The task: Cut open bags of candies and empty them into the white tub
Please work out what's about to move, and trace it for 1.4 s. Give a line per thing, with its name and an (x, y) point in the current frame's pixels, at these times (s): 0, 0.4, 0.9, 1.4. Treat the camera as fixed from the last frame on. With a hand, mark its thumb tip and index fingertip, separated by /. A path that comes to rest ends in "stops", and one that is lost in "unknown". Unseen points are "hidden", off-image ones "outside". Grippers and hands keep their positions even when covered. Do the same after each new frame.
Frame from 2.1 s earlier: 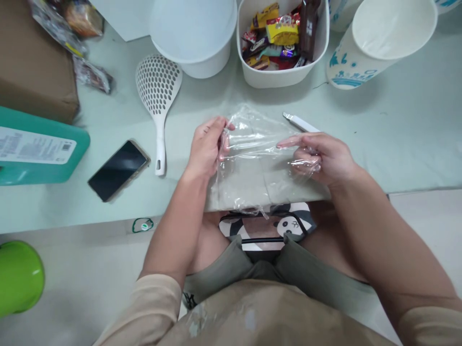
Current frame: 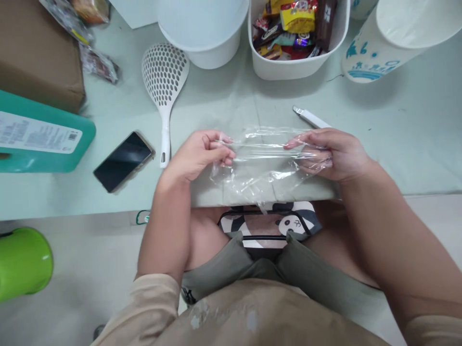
clear plastic bag: (266, 163) (257, 127) (263, 138) (272, 147)
left hand: (235, 154)/(232, 144) (218, 132)/(214, 128) (231, 119)/(238, 117) (228, 146)/(233, 150)
right hand: (299, 138)/(287, 147) (350, 106)/(326, 96) (287, 138)/(296, 103) (302, 134)/(312, 106)

